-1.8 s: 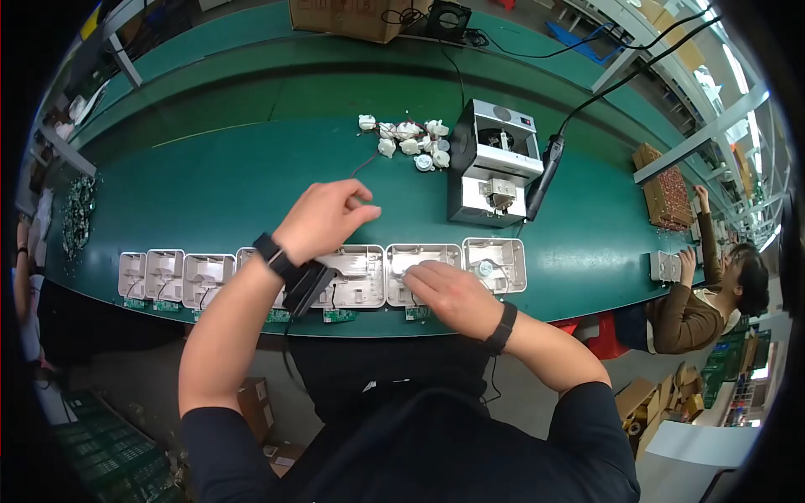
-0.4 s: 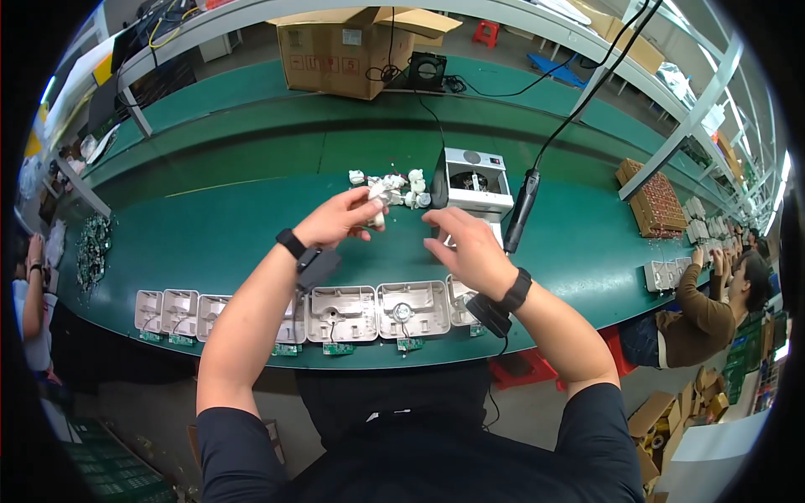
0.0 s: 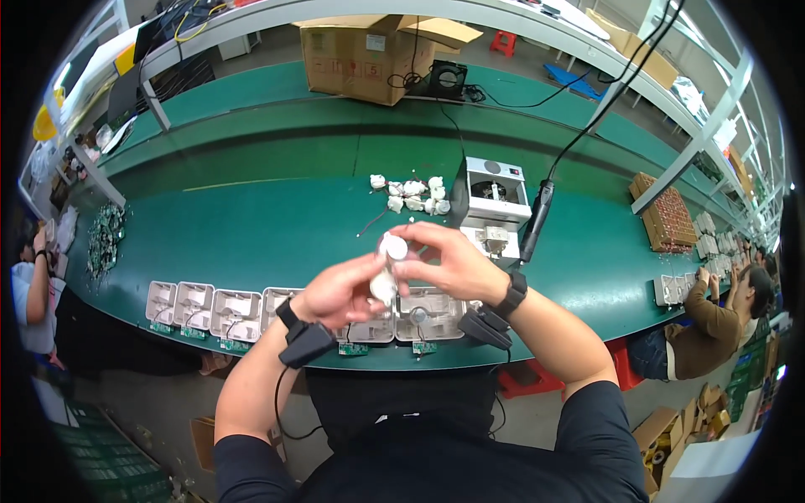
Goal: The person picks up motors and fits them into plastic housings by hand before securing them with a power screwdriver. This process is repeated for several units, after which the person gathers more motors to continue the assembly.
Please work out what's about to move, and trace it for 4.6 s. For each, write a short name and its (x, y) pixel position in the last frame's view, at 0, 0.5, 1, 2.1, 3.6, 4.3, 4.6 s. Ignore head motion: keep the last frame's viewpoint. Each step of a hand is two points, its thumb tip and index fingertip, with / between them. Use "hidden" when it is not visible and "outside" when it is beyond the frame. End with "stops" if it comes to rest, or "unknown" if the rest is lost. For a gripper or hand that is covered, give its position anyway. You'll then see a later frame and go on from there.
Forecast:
small white motor with wires: (394, 248) (416, 283) (387, 343) (345, 316) stops
small white motor with wires: (382, 288) (351, 349) (359, 357) (330, 393) (286, 334) (282, 316) (285, 315)
left hand: (378, 255)/(407, 262) (353, 314)/(386, 326) (388, 355)/(397, 335) (337, 398)/(336, 371) (297, 343)/(286, 327) (290, 325)/(279, 303) (283, 329)/(276, 300)
right hand: (399, 268)/(391, 240) (416, 304)/(401, 270) (401, 346)/(383, 317) (359, 330)/(355, 322) (382, 415)/(372, 396) (564, 241)/(567, 235) (562, 209)/(547, 221)

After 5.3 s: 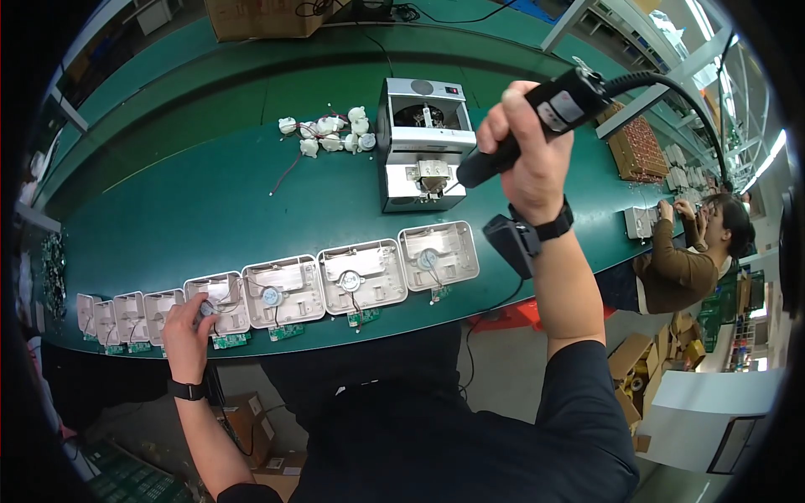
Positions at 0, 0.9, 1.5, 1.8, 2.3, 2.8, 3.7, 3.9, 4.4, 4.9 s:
black power screwdriver: (531, 126) (504, 227) (503, 232) (510, 212) (463, 177) (485, 263) (428, 340) (427, 340) (474, 255) (459, 242)
white plastic housing: (216, 303) (216, 303) (216, 303) (216, 303) (216, 303) (216, 303) (216, 303) (216, 303) (210, 286) (208, 284)
small white motor with wires: (206, 308) (205, 309) (215, 311) (205, 304) (200, 299) (193, 299) (193, 299) (193, 299) (201, 291) (199, 289)
left hand: (210, 320)/(201, 298) (209, 321)/(199, 295) (217, 322)/(207, 297) (211, 314)/(201, 291) (204, 307)/(196, 284) (191, 310)/(184, 283) (340, 326)/(333, 314) (333, 328)/(324, 305) (188, 293)/(177, 279) (190, 290)/(181, 281)
right hand: (505, 97)/(506, 93) (468, 219)/(480, 208) (465, 222)/(478, 211) (473, 195)/(483, 189) (411, 161)/(421, 151) (467, 238)/(468, 222) (412, 358)/(414, 306) (412, 357)/(414, 308) (442, 235)/(455, 222) (431, 221)/(444, 215)

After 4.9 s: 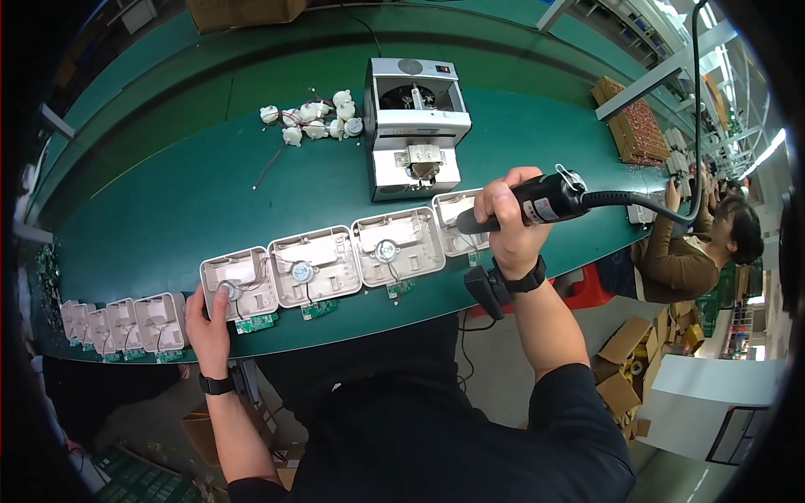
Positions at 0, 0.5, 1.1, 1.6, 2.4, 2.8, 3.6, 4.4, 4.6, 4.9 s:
black power screwdriver: (522, 206) (468, 108) (470, 226) (460, 242) (432, 134) (423, 122) (420, 223) (360, 180) (339, 238) (338, 254)
white plastic housing: (465, 221) (455, 220) (433, 203) (433, 203) (415, 224) (407, 225) hidden (412, 236) (396, 229) (378, 222)
white plastic housing: (398, 245) (398, 246) (375, 244) (375, 244) (368, 246) (361, 247) (361, 247) (311, 261) (287, 264) (287, 264)
white plastic housing: (314, 265) (317, 268) (300, 266) (300, 266) (297, 270) (294, 269) (294, 269) (264, 275) (254, 275) (254, 275)
white plastic housing: (239, 283) (253, 284) (251, 287) (248, 286) (256, 283) stops
small white motor with wires: (386, 250) (387, 250) (366, 249) (366, 249) (360, 251) stops
small white motor with wires: (302, 272) (304, 275) (288, 271) (288, 271) (299, 273) (305, 271) (305, 271) (268, 276) (253, 278) (253, 278)
left hand: (220, 290)/(207, 283) (231, 292)/(215, 282) (229, 292)/(213, 278) (227, 291)/(212, 279) (235, 291)/(214, 268) (235, 290)/(214, 266) (234, 289)/(214, 266) (239, 288)/(218, 264) stops
right hand: (498, 186)/(507, 181) (433, 90)/(445, 86) (435, 213)/(448, 195) (423, 233)/(441, 217) (394, 108)/(405, 103) (392, 104)/(401, 99) (378, 217)/(396, 205) (318, 163)/(334, 150) (297, 232)/(317, 207) (293, 254)/(311, 233)

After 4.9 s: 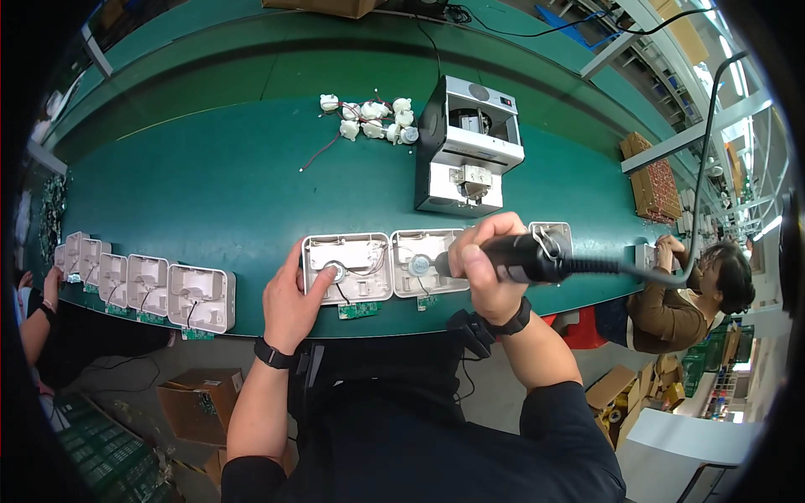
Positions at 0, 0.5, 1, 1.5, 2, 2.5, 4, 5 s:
black power screwdriver: (506, 259) (565, 211) (546, 237) (501, 254) (559, 172) (497, 271) (560, 164) (439, 256)
white plastic housing: (550, 241) (560, 250) (570, 258) (559, 247) (575, 252) (564, 244) hidden (518, 277)
white plastic housing: (506, 260) (506, 260) (514, 262) (525, 258) (534, 256) (529, 245) hidden (544, 268)
white plastic housing: (429, 262) (429, 262) (451, 263) (450, 261) (474, 263) (470, 254) (484, 260) (484, 260)
white plastic housing: (346, 268) (354, 267) (373, 267) (376, 267) (399, 268) (401, 267) (406, 267) (407, 261)
small white motor with wires: (419, 264) (419, 264) (441, 265) (440, 264) (464, 266) hidden (474, 263) (474, 263)
small white motor with wires: (335, 272) (342, 271) (362, 271) (363, 270) (388, 270) (390, 270) (394, 271) hidden
left hand: (332, 271)/(305, 241) (339, 271)/(312, 241) (359, 272)/(332, 240) (363, 271)/(335, 238) (386, 272)/(356, 241) (390, 272)/(362, 239) (400, 278)/(369, 239) (407, 284)/(372, 240)
right hand: (460, 250)/(478, 236) (537, 190)/(543, 179) (520, 217)/(525, 210) (449, 252)/(470, 235) (549, 150)/(553, 143) (454, 270)/(469, 247) (553, 141)/(554, 138) (386, 266)/(401, 240)

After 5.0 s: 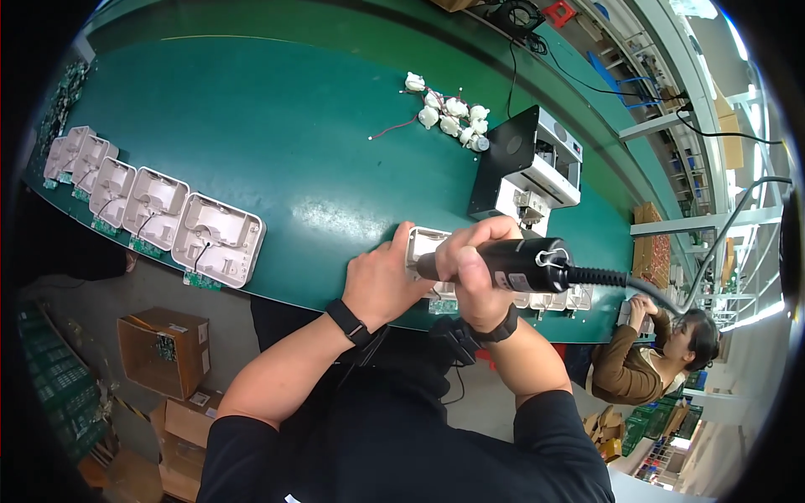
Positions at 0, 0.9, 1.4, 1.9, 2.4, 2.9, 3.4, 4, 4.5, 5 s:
black power screwdriver: (496, 265) (517, 278) (505, 278) (652, 197) (564, 178) (561, 203) stops
white plastic housing: (579, 297) (579, 297) (579, 297) (632, 320) (661, 333) (634, 319) (653, 321) stops
white plastic housing: (551, 299) (551, 299) (551, 299) (551, 299) (580, 304) (595, 309) (621, 317) (634, 306) (683, 345) (683, 345)
white plastic housing: (502, 276) (502, 276) (502, 276) (502, 276) (521, 285) (510, 286) (561, 307) (616, 299) (639, 317) (639, 317)
white plastic housing: (440, 258) (446, 265) (445, 267) (448, 259) (457, 275) (438, 271) (490, 297) (588, 288) stops
white plastic housing: (218, 239) (218, 239) (218, 239) (218, 239) (218, 239) (218, 239) (218, 239) (218, 239) (218, 239) (249, 266)
white plastic housing: (156, 209) (156, 209) (156, 209) (156, 209) (156, 209) (156, 209) (156, 209) (156, 209) (156, 209) (179, 236)
white plastic housing: (112, 192) (112, 192) (112, 192) (112, 192) (112, 192) (112, 192) (112, 192) (112, 192) (112, 192) (126, 217)
white plastic housing: (91, 163) (91, 163) (91, 163) (91, 163) (91, 163) (91, 163) (91, 163) (91, 163) (91, 163) (89, 185)
small white motor with wires: hidden hidden hidden hidden hidden (481, 278) (569, 299) (615, 298) hidden hidden
small white motor with wires: (492, 276) (492, 276) (492, 276) (492, 276) (484, 276) (476, 276) (516, 293) (573, 278) hidden hidden
small white motor with wires: hidden hidden hidden (433, 264) (428, 268) (423, 272) (479, 300) (584, 286) hidden hidden
left hand: (433, 280)/(410, 226) (438, 279)/(413, 229) (439, 283)/(415, 233) (431, 273)/(409, 222) (427, 280)/(398, 242) (400, 281)/(387, 229) (452, 316)/(440, 261) (550, 312)/(557, 261) (354, 304)/(351, 274) (110, 200)/(104, 187)
right hand: (453, 261)/(472, 240) (477, 269)/(494, 245) (462, 271)/(482, 250) (660, 161)/(652, 176) (569, 174)/(579, 172) (547, 249)/(568, 241) (571, 290)/(590, 287) (626, 292)/(635, 294) (490, 318)/(501, 304) (300, 353)/(302, 305)

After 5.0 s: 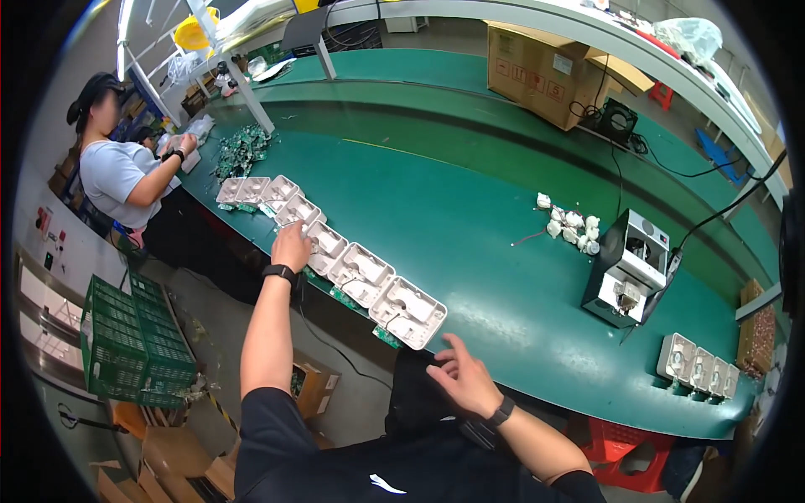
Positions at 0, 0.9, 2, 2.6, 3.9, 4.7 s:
white plastic housing: (409, 312) (461, 316) (420, 290) stops
white plastic housing: (361, 274) (402, 278) (374, 260) stops
bunch of small white motors: (552, 215) (552, 215) (552, 215) (407, 153) (311, 160) (390, 253)
left hand: (308, 233)/(303, 222) (331, 245)/(323, 248) (401, 144)/(412, 121) (392, 148)/(404, 140) (270, 130)/(289, 126) (303, 197)/(331, 202)
right hand: (433, 371)/(446, 339) (485, 351)/(522, 336) (501, 366)/(505, 368) (497, 362)/(499, 367) (480, 145)/(487, 144) (273, 195)/(283, 151)

